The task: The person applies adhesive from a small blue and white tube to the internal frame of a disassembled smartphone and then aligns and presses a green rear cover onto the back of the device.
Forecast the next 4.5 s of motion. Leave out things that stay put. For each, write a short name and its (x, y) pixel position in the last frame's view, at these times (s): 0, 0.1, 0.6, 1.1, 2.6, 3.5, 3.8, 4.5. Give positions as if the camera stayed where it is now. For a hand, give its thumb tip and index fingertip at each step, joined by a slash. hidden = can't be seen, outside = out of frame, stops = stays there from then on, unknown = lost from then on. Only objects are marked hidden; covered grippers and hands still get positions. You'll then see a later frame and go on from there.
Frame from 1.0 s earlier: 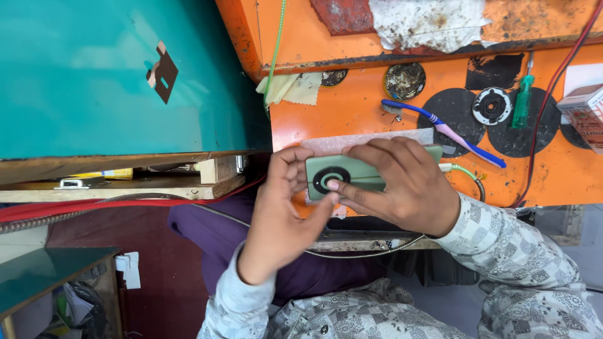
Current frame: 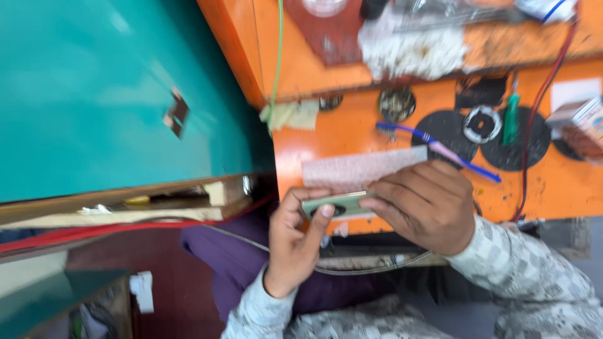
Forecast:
green phone rear cover: (358, 203) (355, 201) (364, 204) (353, 195) (343, 207) (350, 203) (360, 206) (355, 213)
left hand: (328, 207)/(327, 196) (324, 203)/(323, 192) (336, 204)/(330, 185) (330, 198)/(326, 186) (324, 212)/(315, 201) (327, 192)/(323, 178) (328, 235)/(313, 176) (335, 233)/(324, 216)
right hand: (366, 203)/(377, 186) (377, 205)/(381, 183) (396, 207)/(389, 190) (414, 199)/(408, 177) (405, 205)/(414, 191) (373, 226)/(364, 194) (389, 237)/(373, 193) (383, 230)/(383, 217)

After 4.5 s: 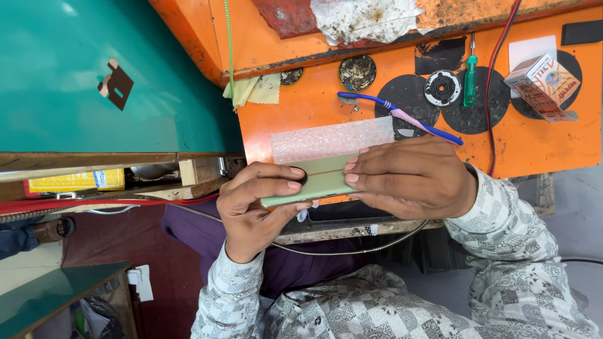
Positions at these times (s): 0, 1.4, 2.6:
green phone rear cover: (326, 179) (325, 158) (335, 243)
left hand: (309, 202)/(296, 185) (339, 196)/(287, 115) (300, 237)/(270, 211)
right hand: (354, 194)/(351, 179) (345, 185)/(327, 146) (369, 259)/(329, 204)

